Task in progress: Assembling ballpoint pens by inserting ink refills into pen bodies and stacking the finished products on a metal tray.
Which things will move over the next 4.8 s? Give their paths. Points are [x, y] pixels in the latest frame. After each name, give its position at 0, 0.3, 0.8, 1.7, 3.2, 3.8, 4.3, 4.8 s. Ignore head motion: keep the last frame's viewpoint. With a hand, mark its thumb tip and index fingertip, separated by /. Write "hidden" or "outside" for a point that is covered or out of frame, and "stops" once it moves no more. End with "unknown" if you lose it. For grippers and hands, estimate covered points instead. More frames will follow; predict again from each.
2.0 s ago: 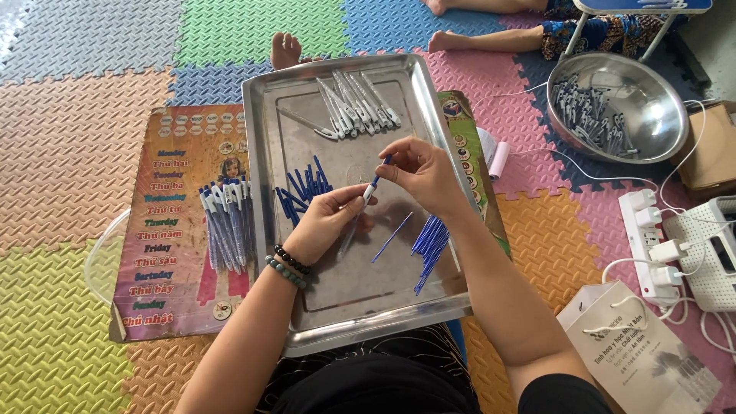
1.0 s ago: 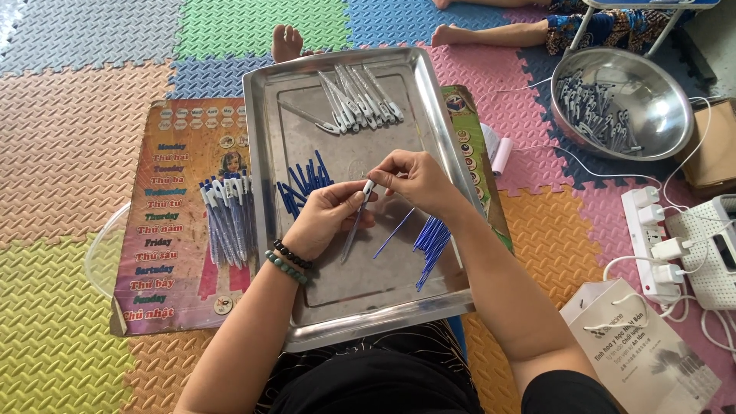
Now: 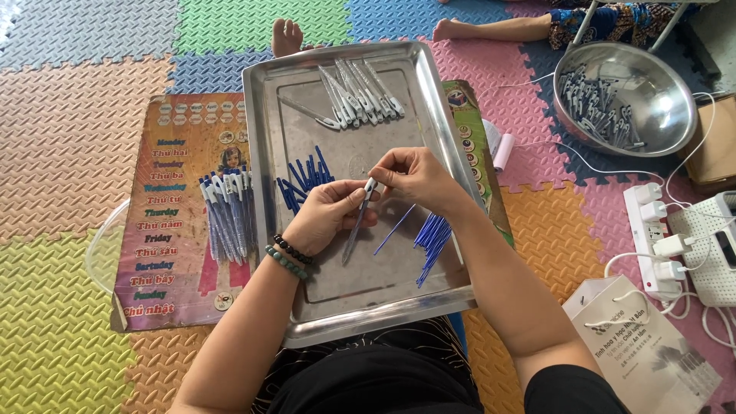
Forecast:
clear pen with white clip: [359, 220] [357, 220] [246, 207] hidden hidden hidden hidden hidden
clear pen with white clip: [312, 116] [312, 116] [312, 116] [324, 128] [348, 197] [360, 212] [358, 210] [307, 180]
thin blue ink refill: [394, 229] [394, 229] [390, 241] [394, 213] [388, 213] [401, 141] [387, 154] hidden
left hand: [361, 193]/[371, 185] [360, 192]/[369, 184] [254, 193]/[237, 167] [312, 132]/[316, 125] [345, 188]/[354, 171] [363, 201]/[372, 188] [358, 202]/[370, 187] [300, 172]/[307, 150]
right hand: [368, 174]/[374, 180] [370, 175]/[372, 176] [398, 245]/[395, 236] [375, 177]/[376, 168] [382, 213]/[384, 209] [413, 128]/[429, 110] [389, 151]/[401, 130] [328, 223]/[332, 215]

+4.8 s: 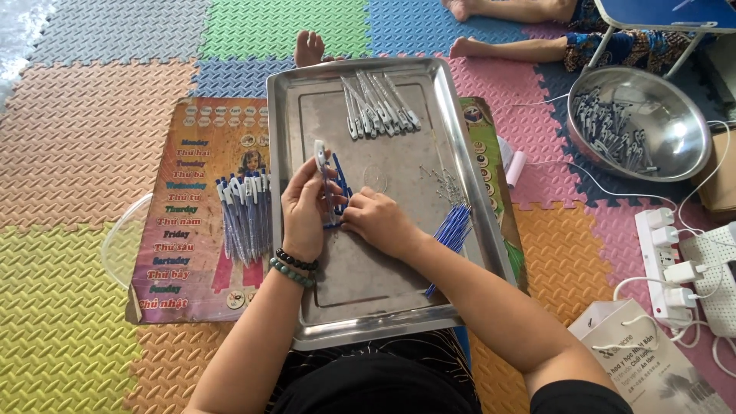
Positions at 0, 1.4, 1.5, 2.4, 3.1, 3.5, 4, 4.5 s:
clear pen with white clip: [327, 182] [370, 201] [370, 201] [367, 197] [372, 200] stops
blue pen plunger: [338, 224] [399, 168] [396, 172] [388, 175] hidden hidden hidden hidden
left hand: [316, 174]/[324, 153] [364, 201]/[377, 185] [364, 202]/[377, 186] [364, 199]/[374, 183] [371, 203]/[380, 183] stops
right hand: [340, 226]/[345, 218] [407, 157]/[409, 151] [405, 159]/[410, 156] [392, 170]/[393, 174] [393, 168]/[404, 181] [393, 165]/[396, 174] [393, 161]/[405, 176] [389, 162]/[399, 177]

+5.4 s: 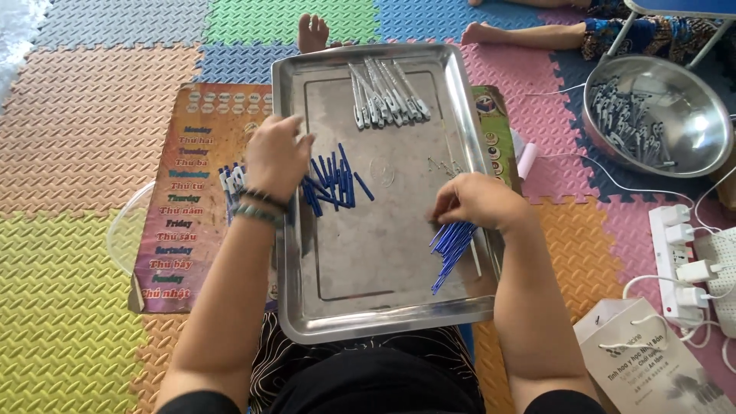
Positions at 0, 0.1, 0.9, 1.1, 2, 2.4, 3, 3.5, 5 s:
clear pen with white clip: hidden hidden [356, 93] [361, 117] [368, 210] [352, 201] [363, 206] [380, 216] [343, 190]
thin blue ink refill: hidden hidden hidden hidden hidden [433, 224] [419, 224] [417, 149] hidden
left hand: [312, 139]/[303, 123] [332, 121]/[335, 109] [364, 103]/[371, 100] [378, 123]/[377, 116] [374, 191]/[381, 182] [356, 174]/[364, 159] [360, 179]/[367, 161] [382, 201]/[389, 184] [330, 165]/[332, 137]
right hand: [445, 220]/[436, 218] [455, 200]/[446, 200] [426, 168]/[430, 165] [426, 161]/[432, 160] [397, 178]/[390, 166] [434, 226]/[434, 220] [420, 227]/[422, 221] [423, 141]/[451, 101] [357, 195]/[362, 181]

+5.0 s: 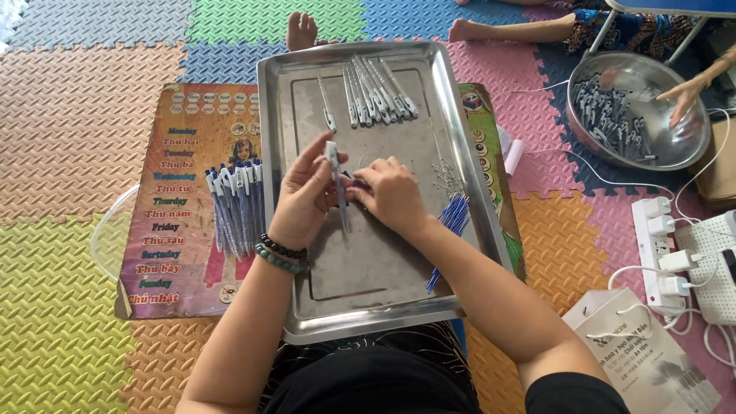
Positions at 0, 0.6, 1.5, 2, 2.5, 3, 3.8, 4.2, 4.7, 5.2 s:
clear pen with white clip: [338, 186] [356, 206] [373, 221] [376, 221] [373, 219] [373, 223] [361, 215] [257, 195] hidden hidden
clear pen with white clip: [327, 105] [327, 105] [327, 105] [327, 105] [327, 105] [327, 105] [327, 105] [327, 105] [331, 102] [338, 93]
blue pen plunger: [355, 182] [384, 163] [398, 176] [392, 173] [389, 177] [384, 175] [376, 172] hidden hidden hidden
left hand: [325, 161]/[326, 132] [365, 184]/[367, 166] [379, 205]/[385, 185] [378, 203]/[386, 186] [375, 198]/[384, 182] [375, 200]/[384, 184] [368, 192]/[370, 174] [265, 172]/[253, 152] [322, 117]/[337, 108] [337, 98]/[337, 90]
right hand: [352, 191]/[356, 177] [389, 157]/[388, 156] [402, 163]/[402, 164] [396, 157]/[397, 155] [390, 168]/[392, 168] [385, 178]/[391, 182] [392, 171]/[391, 169] [395, 166]/[398, 161] [426, 170]/[426, 168] [412, 252]/[408, 243]

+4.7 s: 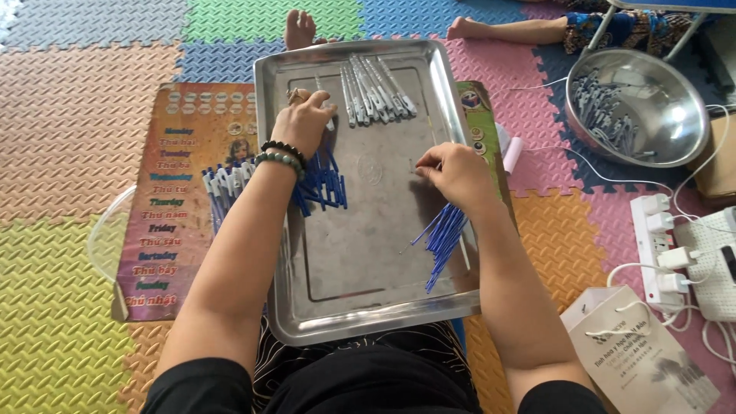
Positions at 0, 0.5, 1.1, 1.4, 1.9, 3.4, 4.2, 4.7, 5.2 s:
clear pen with white clip: [324, 105] [330, 98] [382, 212] [380, 212] [372, 206] [342, 181] [337, 188] [369, 216] [361, 211]
left hand: [317, 119]/[332, 110] [331, 101]/[331, 93] [379, 200]/[386, 187] [377, 202]/[385, 188] [368, 193]/[377, 177] [330, 176]/[335, 158] [325, 174]/[335, 159] [369, 203]/[375, 190] [364, 199]/[371, 185]
right hand: [421, 173]/[421, 171] [407, 256]/[403, 247] [394, 157]/[400, 147] [392, 168]/[395, 163] [422, 224]/[419, 217] [374, 167]/[370, 138] [349, 205]/[356, 199] [399, 146]/[406, 137] [395, 148]/[402, 143]

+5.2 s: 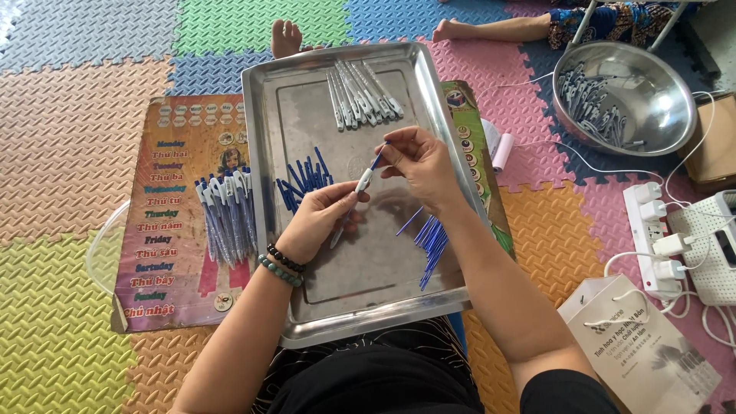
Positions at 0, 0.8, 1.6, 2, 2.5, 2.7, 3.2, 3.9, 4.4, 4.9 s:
clear pen with white clip: [350, 207] [349, 202] [347, 202] [347, 202] [348, 203] [275, 180] hidden hidden hidden hidden
clear pen with white clip: hidden hidden hidden hidden hidden hidden [334, 100] [329, 107] [353, 169] [354, 192]
left hand: [354, 196]/[361, 183] [350, 195]/[360, 182] [347, 192]/[359, 181] [349, 192]/[360, 182] [350, 194]/[357, 182] [287, 170]/[288, 159] [264, 160]/[249, 141] [331, 127]/[335, 132] [367, 159]/[367, 139] [362, 193]/[363, 171]
right hand: [381, 145]/[388, 140] [377, 160]/[381, 152] [372, 164]/[373, 170] [373, 166]/[374, 169] [376, 168]/[373, 160] [391, 166]/[393, 158] [398, 161]/[406, 158] [401, 161]/[394, 154] [402, 134]/[409, 127] [376, 159]/[378, 152]

